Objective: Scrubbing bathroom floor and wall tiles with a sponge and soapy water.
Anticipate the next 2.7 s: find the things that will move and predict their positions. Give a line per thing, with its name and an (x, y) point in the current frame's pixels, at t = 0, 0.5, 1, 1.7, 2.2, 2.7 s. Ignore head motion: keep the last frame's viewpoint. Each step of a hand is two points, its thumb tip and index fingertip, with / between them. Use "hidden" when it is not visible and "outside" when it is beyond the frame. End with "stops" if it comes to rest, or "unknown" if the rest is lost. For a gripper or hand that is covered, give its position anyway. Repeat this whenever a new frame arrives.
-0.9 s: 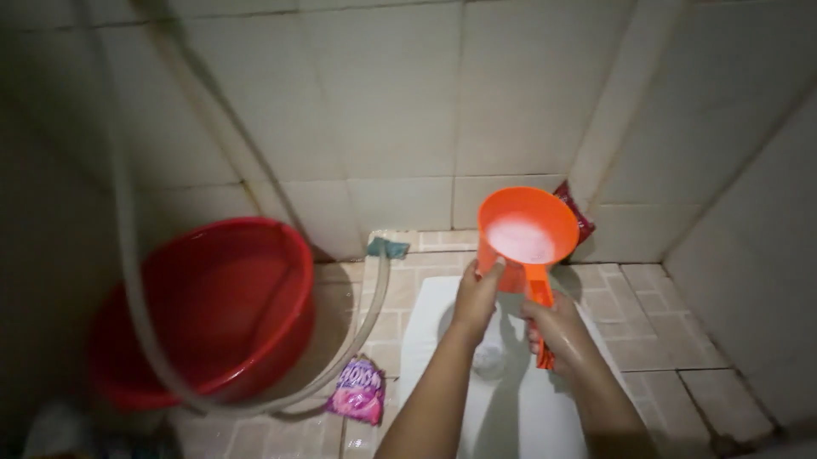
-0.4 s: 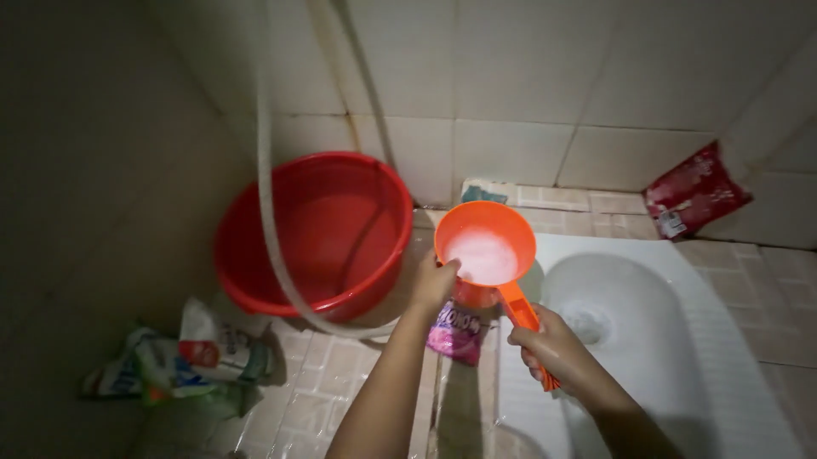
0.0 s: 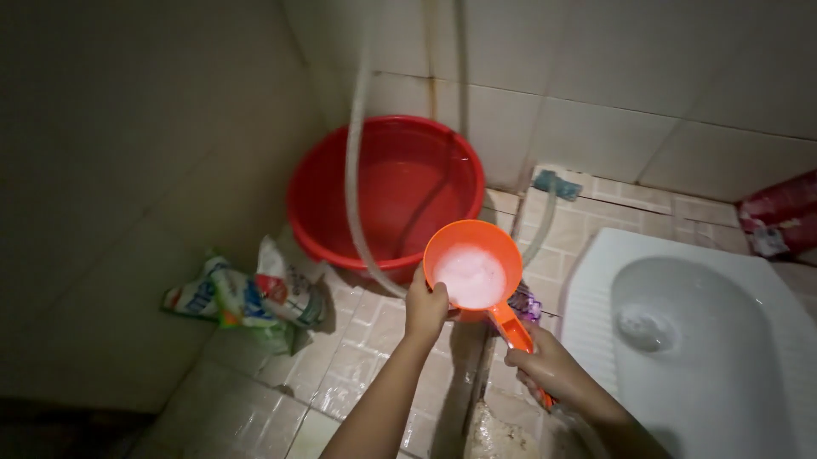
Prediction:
orange plastic water dipper: (474, 272) (363, 309) (364, 359) (378, 329) (378, 329) hidden
left hand: (438, 288)/(435, 257) (340, 340)/(323, 313) (344, 387)/(339, 369) (379, 339)/(350, 314) (482, 238)/(472, 211) (523, 253)/(515, 235)
right hand: (506, 355)/(502, 338) (428, 372)/(419, 351) (423, 403)/(414, 387) (451, 298)/(453, 297) (537, 219)/(540, 200) (558, 211)/(565, 177)

